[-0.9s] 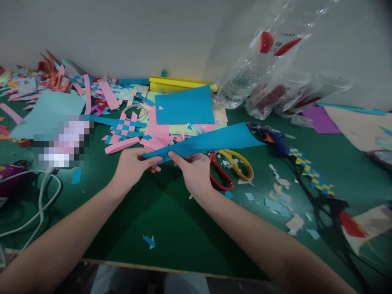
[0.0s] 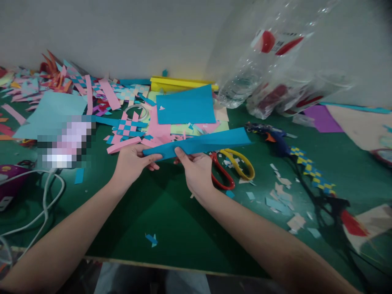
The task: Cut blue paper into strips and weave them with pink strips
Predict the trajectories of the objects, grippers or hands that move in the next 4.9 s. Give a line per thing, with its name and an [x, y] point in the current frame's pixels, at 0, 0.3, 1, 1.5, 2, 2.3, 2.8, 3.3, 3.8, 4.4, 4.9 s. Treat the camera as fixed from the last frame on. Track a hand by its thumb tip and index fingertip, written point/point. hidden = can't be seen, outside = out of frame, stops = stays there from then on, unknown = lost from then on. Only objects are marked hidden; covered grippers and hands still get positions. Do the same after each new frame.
folded blue paper strip: [196, 145] [197, 143] [184, 153] [185, 157] [181, 156] [185, 155] [188, 152] [179, 146] [169, 153] [168, 154] [158, 149]
left hand: [163, 156]/[159, 156] [160, 152]/[151, 151] [175, 158]/[169, 169] [169, 152]/[164, 177] [168, 153]/[164, 172] [159, 147]/[154, 164] [152, 143]/[147, 154] [142, 136]/[139, 148] [174, 159]/[171, 177] [173, 157]/[171, 177] [165, 152]/[162, 173]
right hand: [175, 148]/[176, 156] [179, 145]/[179, 148] [169, 154]/[172, 161] [169, 154]/[178, 175] [169, 154]/[175, 175] [171, 150]/[177, 172] [175, 149]/[180, 167] [180, 146]/[176, 158] [171, 155]/[172, 172] [172, 153]/[178, 170] [178, 148]/[175, 160]

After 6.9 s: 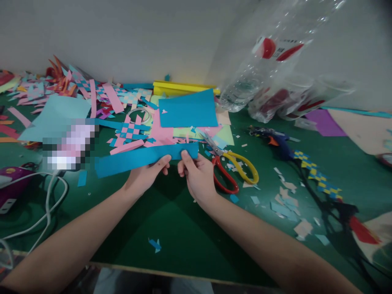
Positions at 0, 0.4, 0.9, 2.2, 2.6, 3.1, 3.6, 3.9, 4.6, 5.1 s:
folded blue paper strip: [148, 155] [144, 156] [142, 153] [146, 142] [149, 141] [147, 136] [143, 153] [141, 158] [137, 167] [130, 179]
left hand: [172, 155]/[167, 167] [169, 153]/[164, 172] [166, 152]/[161, 167] [132, 127]/[128, 145] [115, 117]/[111, 138] [108, 117]/[109, 133] unknown
right hand: [182, 150]/[182, 164] [184, 149]/[184, 157] [181, 150]/[184, 160] [168, 165]/[175, 175] [175, 158]/[178, 166] [177, 152]/[184, 165] [175, 154]/[180, 167] [171, 162]/[178, 172] [177, 168]/[179, 169] [224, 158]/[229, 163]

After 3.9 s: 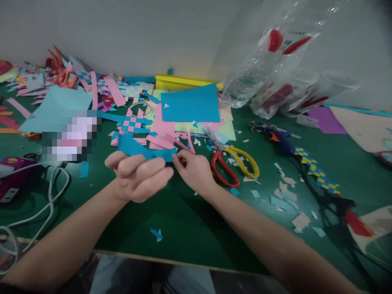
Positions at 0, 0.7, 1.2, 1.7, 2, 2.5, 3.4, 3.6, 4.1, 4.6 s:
folded blue paper strip: [144, 151] [139, 161] [132, 172] [136, 171] [134, 170] [135, 168] stops
red and yellow scissors: [228, 157] [228, 157] [228, 157] [226, 156] [226, 155] [242, 142] [210, 172] [207, 173] [206, 171] [204, 172]
left hand: [167, 170]/[159, 173] [173, 170]/[179, 160] [182, 194]/[182, 164] [168, 172]/[169, 153] [163, 170]/[166, 161] [164, 173]/[166, 160] [160, 164]/[167, 155] [159, 159]/[169, 152] [150, 161]/[173, 162] [148, 160]/[174, 162]
right hand: [173, 155]/[180, 166] [179, 163]/[181, 163] [227, 152]/[232, 157] [219, 157]/[231, 151] [217, 160]/[234, 158] [231, 150]/[246, 140] [209, 183]/[204, 164] [206, 183]/[202, 164] [207, 179]/[202, 162] [208, 181]/[199, 165]

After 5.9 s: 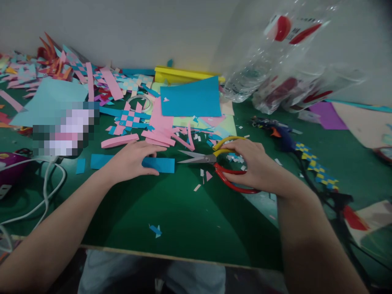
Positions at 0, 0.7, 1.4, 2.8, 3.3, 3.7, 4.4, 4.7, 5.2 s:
folded blue paper strip: [133, 163] [143, 164] [147, 165] [151, 164] [150, 165] [147, 160] [147, 160] [149, 156] [157, 164]
red and yellow scissors: [220, 161] [208, 168] [207, 169] [206, 167] [205, 168] [214, 158] [229, 151] [228, 156] [204, 170]
left hand: [158, 173]/[166, 150] [165, 158]/[171, 149] [163, 159]/[168, 155] [156, 162]/[179, 160] [150, 161]/[179, 158] [160, 158]/[173, 149] [158, 167]/[169, 143] [156, 153]/[164, 139] [164, 157]/[175, 146]
right hand: [221, 170]/[219, 153] [210, 177]/[206, 161] [208, 179]/[201, 162] [209, 176]/[203, 160] [207, 177]/[199, 162] [216, 170]/[212, 151] [226, 162]/[231, 143] [225, 167]/[228, 148] [207, 179]/[201, 162]

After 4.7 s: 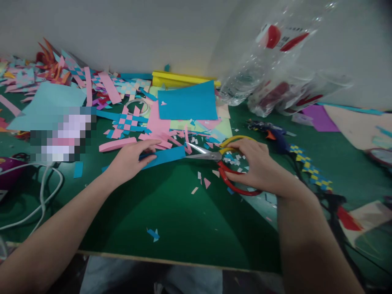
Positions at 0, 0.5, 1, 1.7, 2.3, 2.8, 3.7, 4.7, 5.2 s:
folded blue paper strip: [147, 160] [154, 167] [155, 169] [157, 169] [164, 167] [165, 167] [165, 170] [162, 166] [158, 154]
red and yellow scissors: [224, 159] [201, 173] [203, 174] [203, 173] [204, 171] [203, 171] [203, 172] [225, 153] [230, 160]
left hand: [154, 156]/[162, 143] [162, 160]/[172, 150] [159, 168]/[165, 146] [160, 165]/[169, 147] [161, 161]/[170, 150] [153, 164]/[179, 161] [155, 171]/[178, 154] [160, 172]/[169, 155] [154, 152]/[161, 139]
right hand: [222, 170]/[224, 152] [204, 182]/[198, 165] [207, 182]/[199, 167] [204, 185]/[200, 167] [207, 181]/[202, 165] [205, 181]/[199, 165] [206, 183]/[198, 165] [219, 166]/[223, 146] [227, 170]/[228, 152]

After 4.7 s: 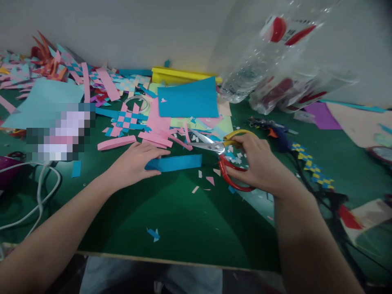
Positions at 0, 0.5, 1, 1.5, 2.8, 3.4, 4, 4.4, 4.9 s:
folded blue paper strip: [162, 165] [157, 152] [168, 157] [164, 169] [165, 168] [164, 162] [161, 159] [169, 152] [167, 163]
red and yellow scissors: [225, 151] [230, 158] [216, 164] [197, 174] [198, 173] [210, 166] [221, 151] [216, 173] [201, 172]
left hand: [160, 171]/[169, 154] [153, 150]/[161, 137] [158, 155]/[166, 142] [162, 161]/[173, 151] [159, 163]/[174, 166] [161, 157]/[164, 150] [163, 167]/[163, 152] [160, 158]/[149, 163] [170, 166]/[151, 166]
right hand: [220, 164]/[224, 144] [228, 168]/[229, 150] [215, 175]/[214, 159] [202, 183]/[195, 166] [201, 182]/[193, 166] [211, 177]/[208, 160] [216, 164]/[219, 144] [217, 181]/[213, 164] [204, 183]/[200, 165]

